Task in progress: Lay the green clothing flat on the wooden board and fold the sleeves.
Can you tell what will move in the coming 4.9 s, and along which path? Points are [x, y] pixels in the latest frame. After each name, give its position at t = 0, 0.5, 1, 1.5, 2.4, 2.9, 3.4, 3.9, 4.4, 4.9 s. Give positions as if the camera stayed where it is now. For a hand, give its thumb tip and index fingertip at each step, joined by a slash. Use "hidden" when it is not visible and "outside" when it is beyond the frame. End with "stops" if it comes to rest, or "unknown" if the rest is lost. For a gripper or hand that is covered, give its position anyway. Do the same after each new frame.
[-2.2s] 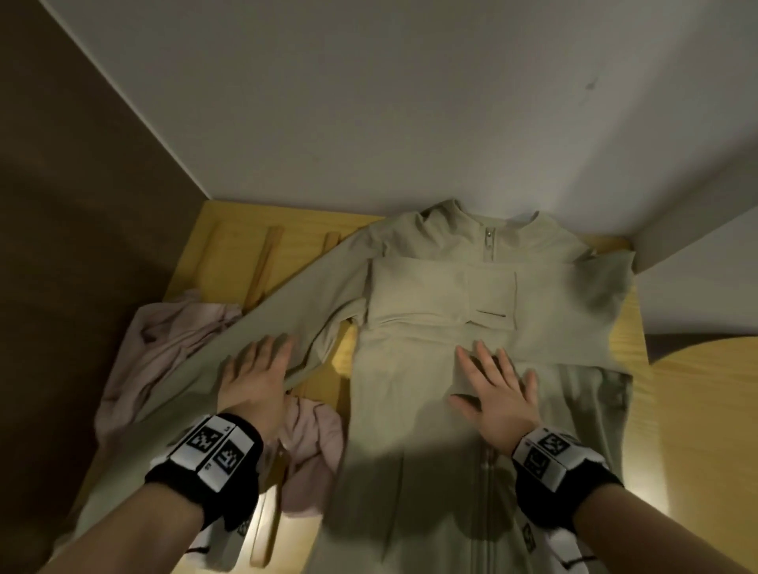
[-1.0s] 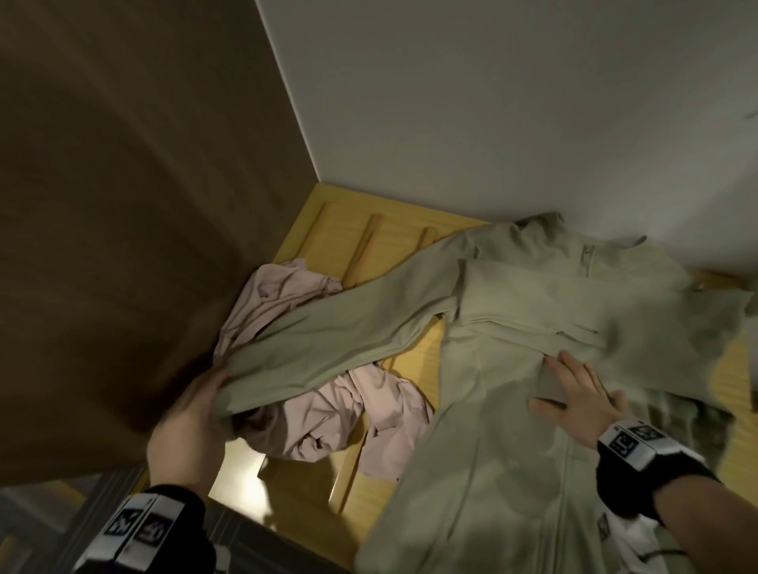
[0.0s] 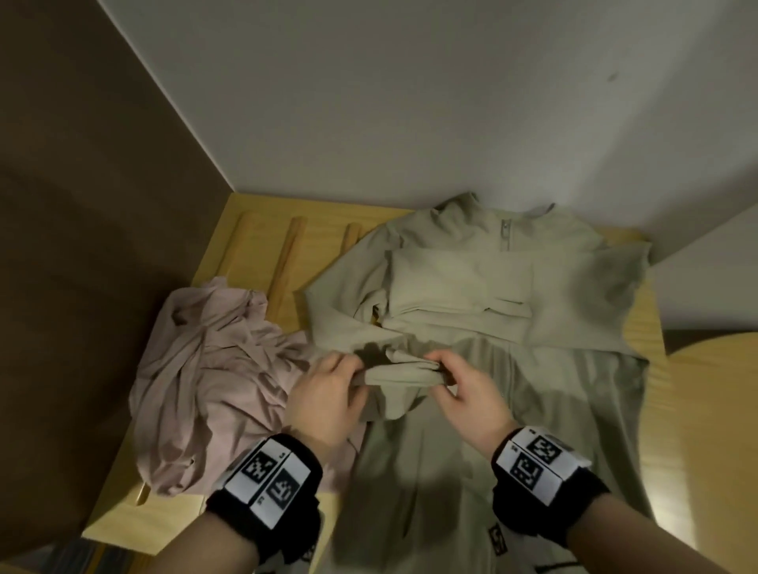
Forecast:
green zip-up jacket: [497, 379] [505, 354] [509, 381] [513, 379] [510, 360] [511, 355] [506, 360] [511, 351] [505, 356] [504, 367]
left hand: [368, 380]/[365, 361] [430, 382]/[459, 368] [407, 354]/[403, 297] [376, 279]/[400, 254] [335, 219]/[346, 228] [406, 213]/[404, 197] [445, 307]/[450, 278] [454, 322]/[457, 288] [455, 324]/[459, 288] [456, 332]/[455, 300]
right hand: [429, 383]/[419, 358] [441, 388]/[443, 361] [699, 298]/[711, 297] [659, 337]/[666, 314] [665, 306]/[668, 293] [754, 304]/[755, 298] [747, 322]/outside [631, 250]/[643, 212] [551, 307]/[547, 272] [605, 346]/[621, 356]

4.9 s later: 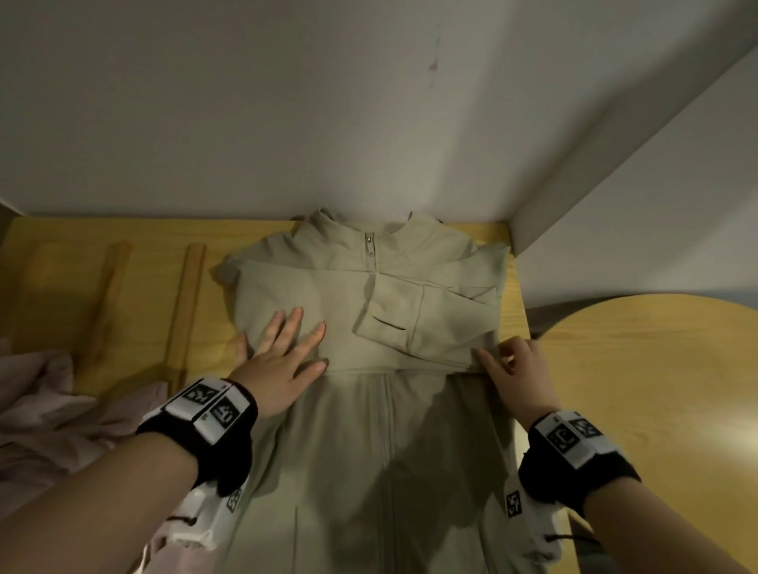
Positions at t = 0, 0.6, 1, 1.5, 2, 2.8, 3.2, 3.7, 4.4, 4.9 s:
green zip-up jacket: [381, 391] [385, 412] [380, 415] [376, 413] [376, 412] [374, 406] stops
left hand: [324, 362]/[323, 323] [482, 332]/[485, 313] [509, 340]/[497, 330] [495, 307]/[483, 305] [507, 308]/[491, 324] [491, 315]/[493, 308] [494, 333]/[483, 328] [479, 338]/[475, 328] [475, 309]/[472, 311] [475, 295]/[465, 302]
right hand: [476, 350]/[493, 356] [471, 374]/[494, 379] [471, 375]/[495, 378] [474, 375]/[498, 380] [474, 375]/[506, 382] [472, 377]/[503, 380] [472, 377]/[500, 380] [472, 376]/[500, 379] [473, 376]/[498, 379] [478, 375]/[495, 377]

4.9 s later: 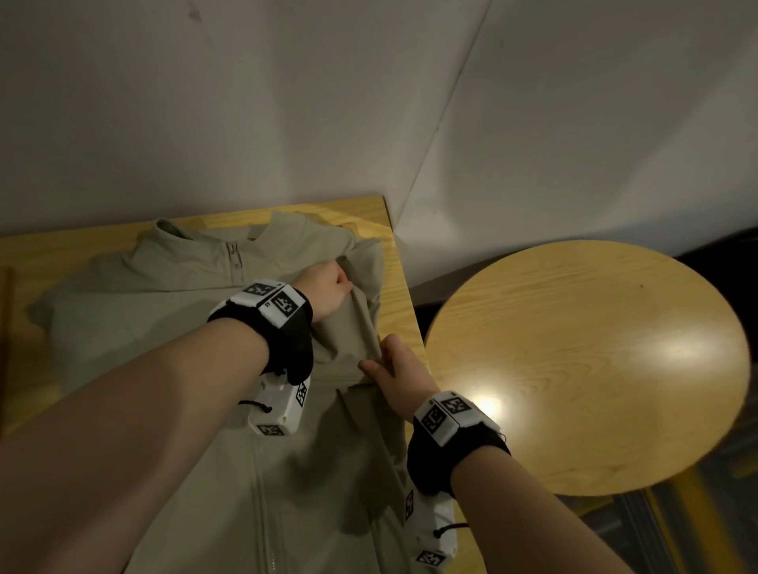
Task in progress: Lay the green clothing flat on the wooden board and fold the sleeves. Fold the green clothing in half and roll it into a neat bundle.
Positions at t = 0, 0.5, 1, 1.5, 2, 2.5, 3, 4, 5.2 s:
green zip-up jacket: [249, 414] [249, 411] [252, 420] [255, 417] [257, 439] [261, 439] [240, 454] [243, 448] [305, 440]
left hand: [349, 276]/[344, 284] [363, 264]/[357, 265] [348, 347]/[372, 292] [354, 341]/[347, 296] [211, 434]/[183, 383] outside/[19, 506] outside outside outside/[416, 569]
right hand: [360, 359]/[379, 358] [361, 358]/[377, 359] [364, 359]/[379, 361] [361, 359]/[375, 362] [359, 361]/[376, 366] [336, 369]/[335, 299] [191, 398]/[149, 359] [23, 440]/[69, 418] [217, 365]/[206, 376]

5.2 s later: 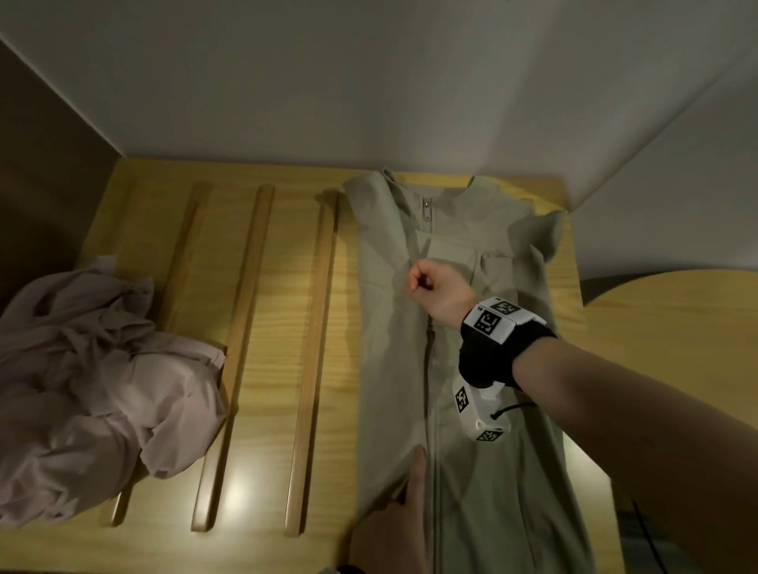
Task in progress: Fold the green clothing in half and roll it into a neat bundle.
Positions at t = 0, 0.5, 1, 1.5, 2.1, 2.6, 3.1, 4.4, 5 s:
green zip-up jacket: [450, 379] [451, 384] [451, 387] [457, 388] [460, 385] [462, 393] [455, 386] [451, 342] [454, 346]
left hand: outside/[544, 520] outside/[439, 471] outside outside/[421, 532] outside outside/[381, 572] [377, 465]/[376, 435] [426, 294]/[419, 240] [431, 294]/[419, 237]
right hand: [411, 288]/[413, 289] [404, 290]/[413, 283] [404, 289]/[415, 284] [404, 286]/[415, 284] [408, 285]/[416, 283] [404, 289]/[415, 287] [411, 293]/[420, 293] [517, 285]/[533, 263] [536, 268]/[547, 279]

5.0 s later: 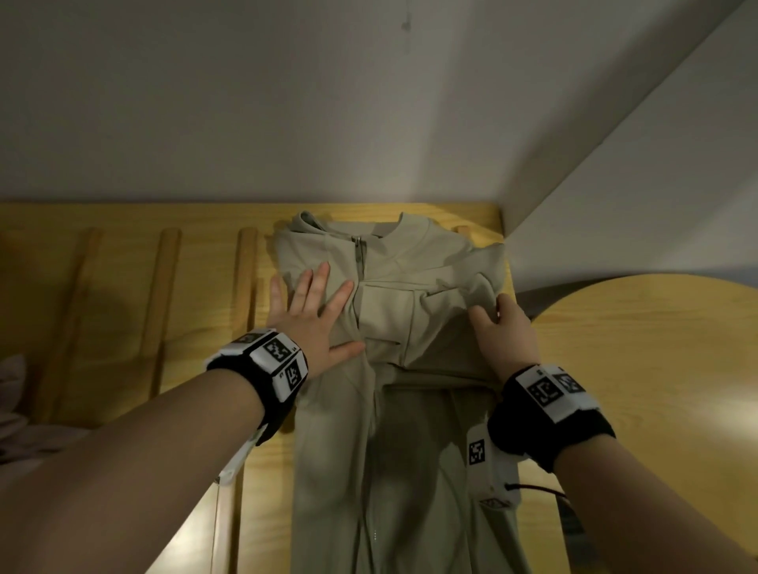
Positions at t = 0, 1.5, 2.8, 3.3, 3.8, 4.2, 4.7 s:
green zip-up jacket: [397, 391] [369, 383] [372, 383] [370, 378] [370, 388] [368, 414] [371, 440]
left hand: [365, 341]/[349, 278] [371, 348]/[375, 288] [377, 354]/[376, 300] [377, 350]/[374, 298] [375, 350]/[371, 301] [373, 350]/[375, 305] [379, 404]/[409, 387]
right hand: [472, 306]/[482, 319] [407, 308]/[391, 290] [393, 240]/[398, 234] [385, 238]/[392, 229] [385, 359]/[401, 355] [402, 472]/[402, 435] [410, 486]/[423, 488]

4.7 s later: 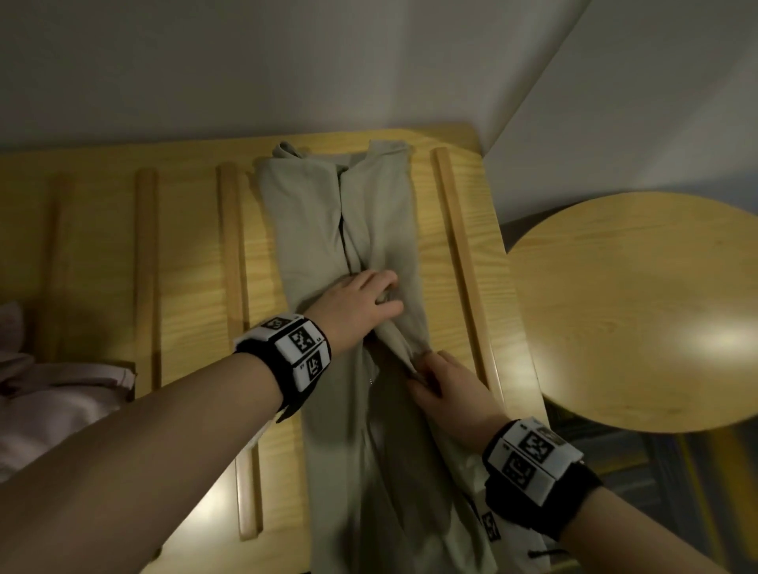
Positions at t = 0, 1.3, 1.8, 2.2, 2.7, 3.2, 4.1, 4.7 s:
green zip-up jacket: [367, 349] [369, 365] [367, 366] [367, 363] [367, 363] [364, 363] [361, 362] [362, 368]
left hand: [372, 318]/[399, 300] [381, 315]/[391, 291] [383, 311]/[388, 286] unknown
right hand: [406, 383]/[418, 382] [421, 541]/[393, 488] outside/[384, 497] outside/[379, 506] outside [393, 444]/[396, 425] [370, 384]/[370, 363] [373, 385]/[374, 377]

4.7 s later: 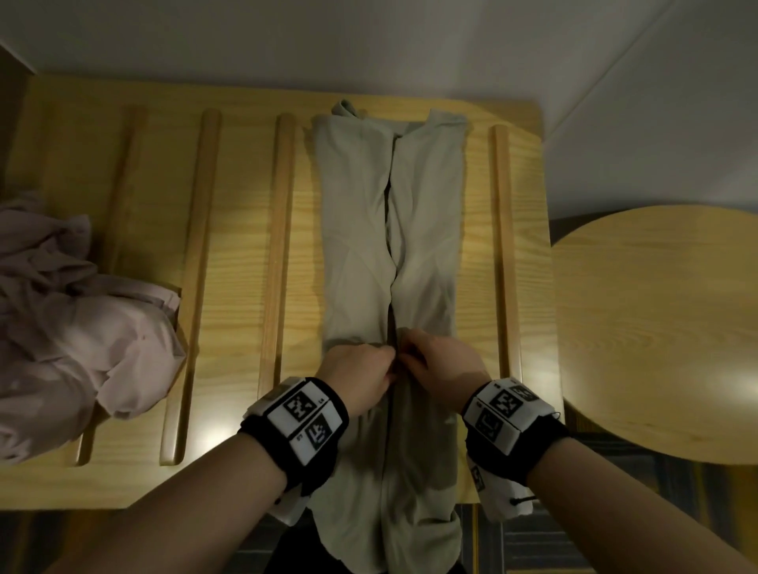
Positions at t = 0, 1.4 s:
green zip-up jacket: [390, 331] [391, 269]
left hand: [398, 364]/[388, 360] [352, 147]/[344, 119]
right hand: [398, 348]/[399, 342] [407, 168]/[402, 147]

